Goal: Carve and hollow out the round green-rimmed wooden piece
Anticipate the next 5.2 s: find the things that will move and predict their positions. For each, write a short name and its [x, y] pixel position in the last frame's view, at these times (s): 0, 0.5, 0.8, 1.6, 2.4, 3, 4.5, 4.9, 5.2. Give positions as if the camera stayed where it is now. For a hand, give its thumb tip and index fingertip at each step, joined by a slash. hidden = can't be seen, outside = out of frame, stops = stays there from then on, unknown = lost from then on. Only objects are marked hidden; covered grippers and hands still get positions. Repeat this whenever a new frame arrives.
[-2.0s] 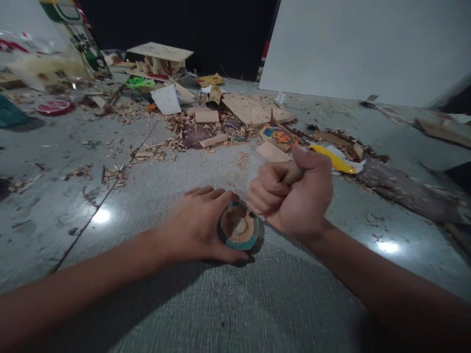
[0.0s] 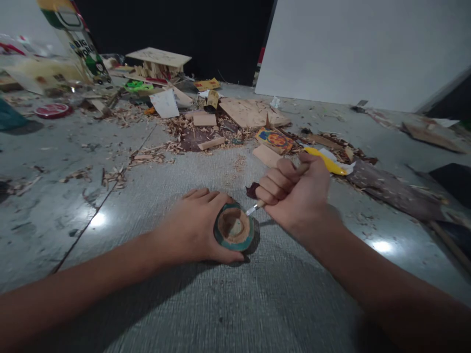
wooden-handled carving chisel: [293, 175] [288, 187] [288, 183] [289, 186] [256, 166] [301, 185] [297, 188] [280, 175] [294, 166]
right hand: [295, 151]/[298, 182] [292, 150]/[297, 199] [292, 143]/[296, 195] [292, 156]/[301, 201] [253, 126]/[269, 178] [293, 139]/[294, 187] [301, 152]/[296, 195] [282, 148]/[284, 183] [295, 140]/[298, 176]

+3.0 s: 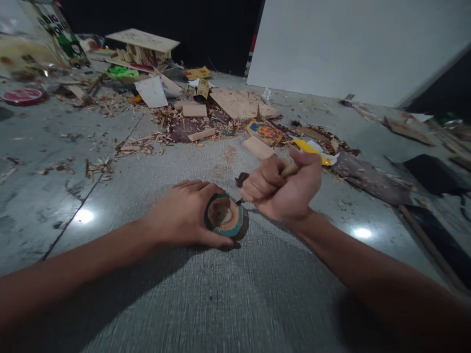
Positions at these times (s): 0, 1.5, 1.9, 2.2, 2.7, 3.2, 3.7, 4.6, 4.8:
wooden-handled carving chisel: [285, 172] [281, 174] [268, 164] [280, 154] [261, 182] [270, 164] [268, 185] [274, 160] [271, 166]
right hand: [278, 127]/[279, 174] [284, 138]/[281, 182] [270, 137]/[272, 172] [282, 128]/[284, 164] [255, 150]/[275, 193] [273, 133]/[277, 178] [254, 150]/[273, 193] [277, 138]/[278, 167] [269, 147]/[273, 173]

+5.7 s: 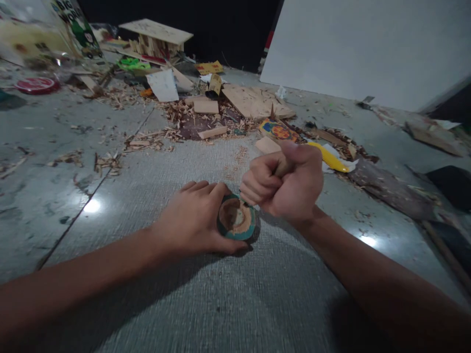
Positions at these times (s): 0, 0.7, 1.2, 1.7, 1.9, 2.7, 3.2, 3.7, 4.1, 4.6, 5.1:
wooden-handled carving chisel: [280, 171] [277, 163] [292, 157] [282, 165] [276, 171] [282, 167] [292, 160] [289, 171] [291, 169] [296, 172] [282, 178]
right hand: [282, 121]/[287, 180] [275, 141]/[281, 170] [292, 115]/[296, 162] [285, 123]/[291, 173] [271, 123]/[284, 176] [282, 145]/[287, 173] [291, 127]/[297, 169] [289, 123]/[293, 180] [291, 126]/[294, 180] [305, 136]/[298, 180] [285, 154]/[289, 184]

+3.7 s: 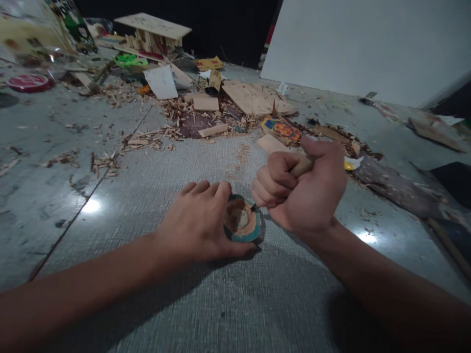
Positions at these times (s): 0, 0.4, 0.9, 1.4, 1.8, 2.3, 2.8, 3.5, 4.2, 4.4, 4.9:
wooden-handled carving chisel: [297, 170] [298, 168] [302, 171] [287, 177] [307, 168] [304, 184] [291, 167] [289, 166] [303, 177] [301, 183] [292, 174]
left hand: [256, 246]/[228, 206] [256, 247]/[230, 208] [257, 247]/[230, 207] [255, 247]/[236, 212] [251, 251]/[238, 209] [253, 259]/[230, 209] [254, 259]/[228, 209] [252, 257]/[228, 209] [257, 257]/[227, 211] stops
right hand: [298, 118]/[301, 179] [299, 122]/[301, 180] [312, 132]/[304, 179] [289, 152]/[294, 183] [314, 121]/[311, 176] [321, 134]/[311, 200] [303, 114]/[295, 177] [289, 143]/[292, 176] [315, 128]/[312, 189] [305, 140]/[308, 200] [283, 135]/[295, 191]

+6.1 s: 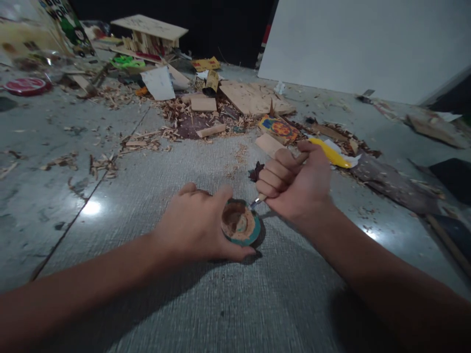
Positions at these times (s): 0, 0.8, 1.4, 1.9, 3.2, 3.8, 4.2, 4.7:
wooden-handled carving chisel: [295, 163] [283, 196] [304, 174] [293, 177] [295, 190] [300, 173] [302, 169] [290, 172]
left hand: [258, 255]/[225, 209] [256, 251]/[226, 207] [258, 254]/[226, 209] [258, 253]/[225, 209] [252, 253]/[234, 214] [257, 256]/[235, 215] [258, 258]/[239, 209] [256, 256]/[239, 211]
right hand: [292, 141]/[299, 172] [271, 150]/[288, 214] [318, 135]/[307, 186] [297, 149]/[296, 184] [307, 134]/[305, 209] [315, 128]/[304, 187] [315, 135]/[304, 182] [294, 148]/[293, 182]

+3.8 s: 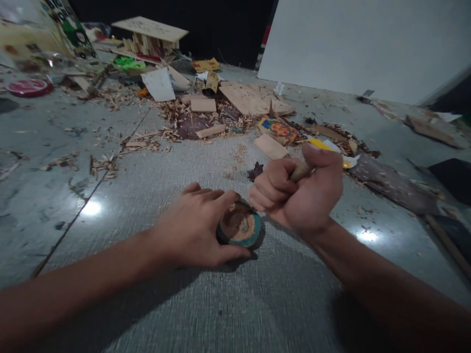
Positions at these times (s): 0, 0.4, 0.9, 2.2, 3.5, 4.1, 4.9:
wooden-handled carving chisel: [296, 174] [299, 170] [287, 172] [290, 169] [294, 173] [300, 167] [275, 187]
left hand: [255, 256]/[233, 215] [255, 257]/[237, 210] [254, 256]/[237, 211] [253, 256]/[231, 211] [252, 255]/[230, 212] [255, 255]/[227, 214] [254, 246]/[229, 211]
right hand: [309, 129]/[300, 188] [311, 136]/[301, 182] [291, 149]/[291, 182] [297, 143]/[293, 181] [300, 141]/[295, 182] [296, 149]/[300, 179] [255, 156]/[283, 203]

